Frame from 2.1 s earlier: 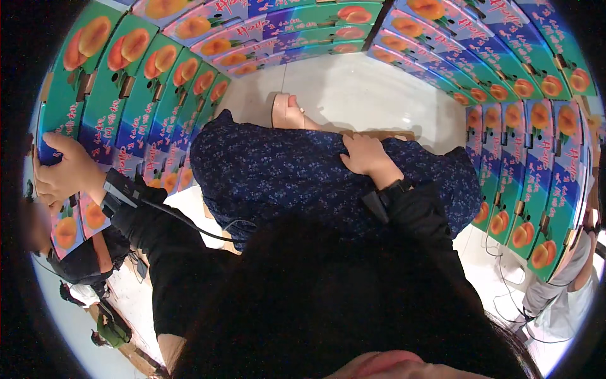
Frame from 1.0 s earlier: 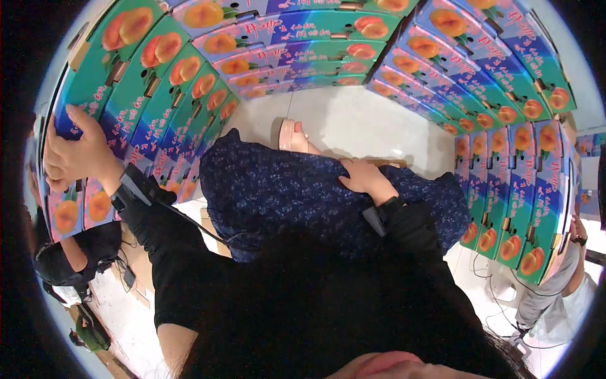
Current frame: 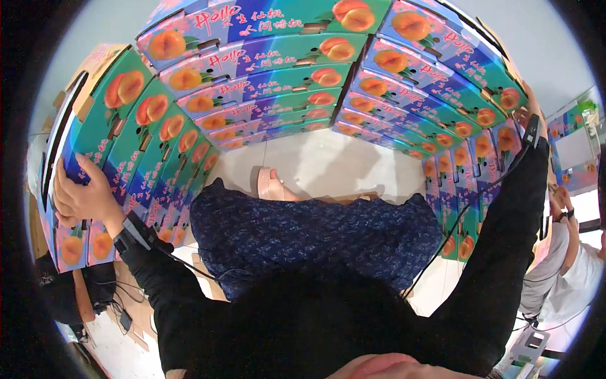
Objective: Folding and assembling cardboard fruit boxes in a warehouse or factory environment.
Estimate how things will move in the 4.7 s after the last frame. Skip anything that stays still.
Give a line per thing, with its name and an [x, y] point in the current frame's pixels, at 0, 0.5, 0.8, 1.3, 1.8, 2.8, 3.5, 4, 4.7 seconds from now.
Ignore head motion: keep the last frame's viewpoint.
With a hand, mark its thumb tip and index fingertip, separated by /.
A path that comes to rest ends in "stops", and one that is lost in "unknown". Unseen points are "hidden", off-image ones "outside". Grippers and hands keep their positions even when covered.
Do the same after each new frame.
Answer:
peach-print cardboard fruit box: [461, 50] [459, 52] [461, 52] [483, 52] [531, 135] [549, 189] stops
peach-print cardboard fruit box: [256, 21] [256, 21] [256, 21] [256, 21] [256, 21] [256, 21] [256, 21] [241, 18] [319, 15]
left hand: [74, 154]/[62, 161] [74, 157]/[60, 162] [74, 154]/[62, 161] [76, 147]/[62, 154] [70, 158]/[60, 165] [73, 153]/[62, 164] [77, 153]/[63, 161] [83, 170]/[68, 166] [262, 47]/[196, 24]
right hand: [522, 81]/[515, 89] [529, 94]/[518, 94] [532, 100]/[515, 102] [534, 97]/[533, 91] [576, 217]/[577, 215] [565, 260]/[560, 247] [420, 57]/[446, 9] [315, 19]/outside [439, 19]/outside

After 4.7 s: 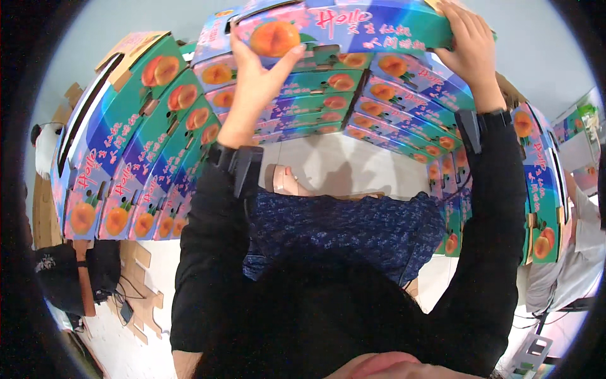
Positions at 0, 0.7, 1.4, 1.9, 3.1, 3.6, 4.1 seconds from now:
peach-print cardboard fruit box: [346, 27] [449, 49] [454, 55] stops
peach-print cardboard fruit box: [102, 128] [102, 128] [102, 128] [112, 121] [280, 20] [281, 17] [282, 25]
left hand: [296, 49]/[238, 23] [401, 38]/[376, 6] [69, 246]/[66, 244] [63, 213]/[71, 220] [201, 37]/[179, 56] [213, 38]/[168, 51] [205, 56]/[162, 54]
right hand: [439, 32]/[445, 7] [482, 93]/[497, 67] [172, 52]/[196, 15] [166, 22]/[195, 17] [348, 19]/[396, 18] [358, 31]/[390, 22] [354, 90]/[378, 66]

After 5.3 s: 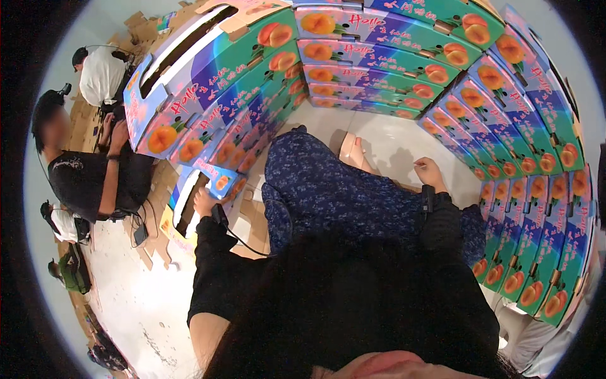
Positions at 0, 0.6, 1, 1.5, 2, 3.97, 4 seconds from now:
peach-print cardboard fruit box: [197, 204] [123, 255] [69, 147] [181, 39] [180, 39] [123, 125] [124, 122]
left hand: [228, 199]/[203, 190] [149, 227]/[122, 246] [108, 154]/[63, 117] [224, 8]/outside [218, 3]/outside [134, 213]/[115, 207] [135, 208]/[121, 202]
right hand: [416, 166]/[417, 162] [408, 166]/[408, 163] [405, 168]/[406, 166] [404, 175]/[405, 172] [400, 173]/[402, 168] outside outside

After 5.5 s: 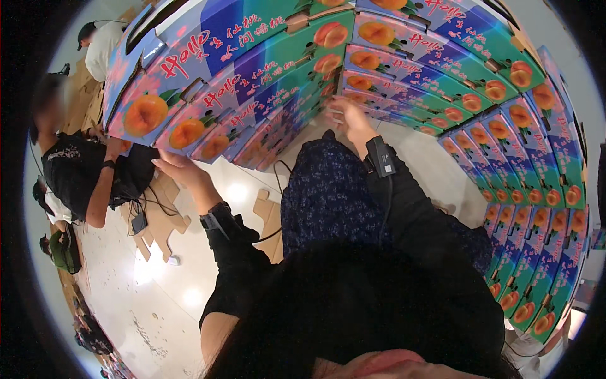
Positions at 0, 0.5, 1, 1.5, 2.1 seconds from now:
left hand: [156, 155]/[155, 133] [183, 150]/[171, 141] [161, 155]/[168, 140] [176, 157]/[182, 143] [179, 161]/[186, 143]
right hand: [336, 99]/[333, 96] [313, 96]/[320, 88] [291, 117]/[297, 107] [291, 116]/[299, 99] [293, 113]/[295, 104]

